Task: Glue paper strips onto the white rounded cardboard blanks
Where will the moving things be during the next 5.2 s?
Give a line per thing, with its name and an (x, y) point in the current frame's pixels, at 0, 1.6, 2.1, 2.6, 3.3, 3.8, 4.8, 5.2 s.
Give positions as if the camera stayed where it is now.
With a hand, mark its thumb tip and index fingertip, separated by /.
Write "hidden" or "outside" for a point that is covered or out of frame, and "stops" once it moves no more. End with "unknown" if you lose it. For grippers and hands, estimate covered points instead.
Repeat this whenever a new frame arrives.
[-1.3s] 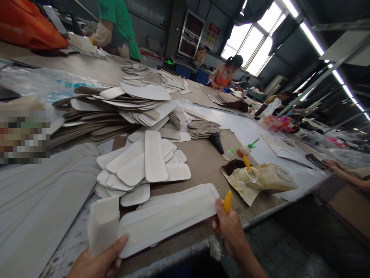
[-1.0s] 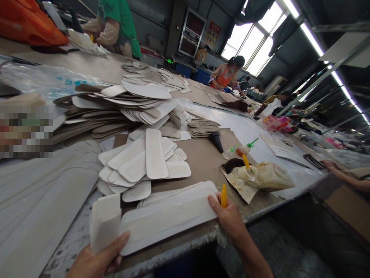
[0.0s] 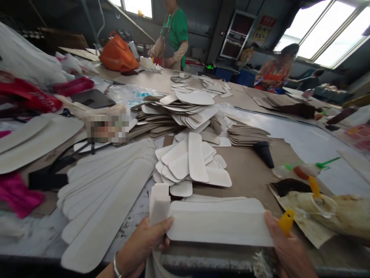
yellow-handled glue brush: (283, 227) (363, 208) (363, 210) (364, 243) (237, 231) (261, 227) (255, 246) (212, 229)
bundle of paper strips: (159, 208) hidden hidden (181, 203) (176, 205) (176, 205) (159, 211) (175, 221)
white rounded cardboard blank: (217, 224) (180, 155) stops
right hand: (260, 211)/(257, 216) (346, 199)/(349, 210) (345, 205)/(346, 208) (345, 226)/(350, 233) (228, 222)/(228, 223) (252, 219)/(253, 220) (240, 232)/(228, 239) (190, 229)/(193, 239)

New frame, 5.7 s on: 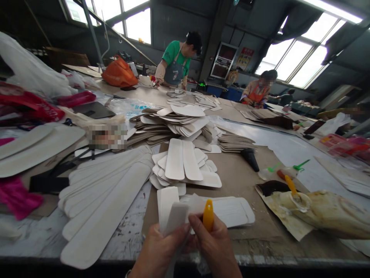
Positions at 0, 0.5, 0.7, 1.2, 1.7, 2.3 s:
yellow-handled glue brush: (208, 217) (255, 222) (207, 216) (187, 210) (247, 219) (239, 212)
bundle of paper strips: (169, 215) (155, 216) (163, 206) (165, 201) (166, 202) (167, 204)
single paper strip: (178, 218) (241, 238) (211, 238) (196, 217) (205, 217) (203, 219)
left hand: (193, 223)/(192, 225) (175, 218)/(171, 224) (179, 216)/(174, 223) (180, 210)/(174, 224) (181, 213)/(172, 228) (183, 215)/(173, 231)
right hand: (192, 212)/(192, 219) (232, 223)/(236, 232) (200, 222)/(207, 233) (186, 213)/(190, 217) (240, 217)/(241, 224) (236, 211)/(239, 216)

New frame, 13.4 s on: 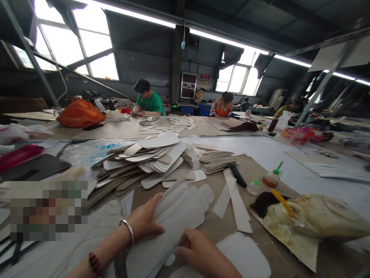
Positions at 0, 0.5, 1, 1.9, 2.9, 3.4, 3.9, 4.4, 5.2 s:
stack of white cardboard blanks: (171, 224) (174, 221) (168, 224) (180, 237) (182, 235) (182, 223) (175, 219) (179, 218) (179, 219)
white rounded cardboard blank: hidden (180, 193) (180, 193) (170, 214) hidden hidden hidden hidden hidden
left hand: (159, 228)/(163, 195) (163, 251)/(172, 214) (154, 243)/(172, 215) (150, 261)/(165, 241) (164, 253)/(171, 222) (162, 240)/(168, 214) (157, 241)/(161, 205) (156, 239)/(163, 206) (156, 236)/(165, 203)
right hand: (177, 254)/(181, 254) (183, 250)/(180, 235) (185, 222)/(181, 212) (185, 214)/(181, 199) (236, 200)/(227, 207) (213, 189)/(204, 200) (202, 194)/(201, 202) (221, 215)/(217, 206) (220, 227)/(216, 218)

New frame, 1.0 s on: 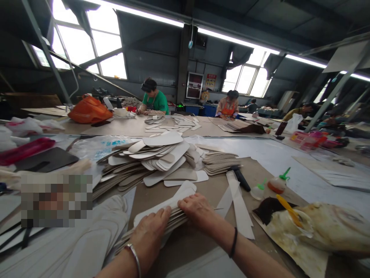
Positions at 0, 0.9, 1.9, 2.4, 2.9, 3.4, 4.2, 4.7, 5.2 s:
stack of white cardboard blanks: (168, 222) (179, 236) (182, 234) (181, 222) (175, 217) (179, 217) (179, 218) (179, 215) (178, 219)
white rounded cardboard blank: (171, 201) (170, 212) hidden hidden hidden hidden hidden hidden hidden
left hand: (153, 240)/(172, 213) (148, 257)/(164, 239) (162, 251)/(171, 221) (161, 237)/(168, 212) (156, 238)/(162, 202) (155, 236)/(164, 204) (155, 232)/(166, 201) unknown
right hand: (184, 221)/(181, 211) (186, 213)/(181, 198) (239, 203)/(229, 210) (215, 189)/(205, 200) (204, 194)/(202, 202) (222, 217)/(218, 208) (221, 229)/(217, 220) (219, 225)/(211, 207) (215, 224)/(203, 209)

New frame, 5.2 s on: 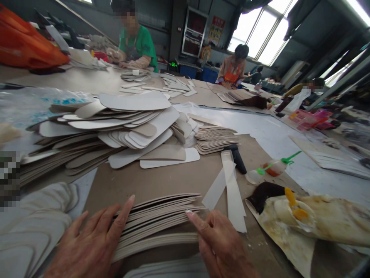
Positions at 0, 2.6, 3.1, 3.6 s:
stack of white cardboard blanks: (149, 225) (151, 229) (147, 223) (137, 223)
right hand: (204, 232)/(188, 212) (203, 230)/(189, 221) unknown

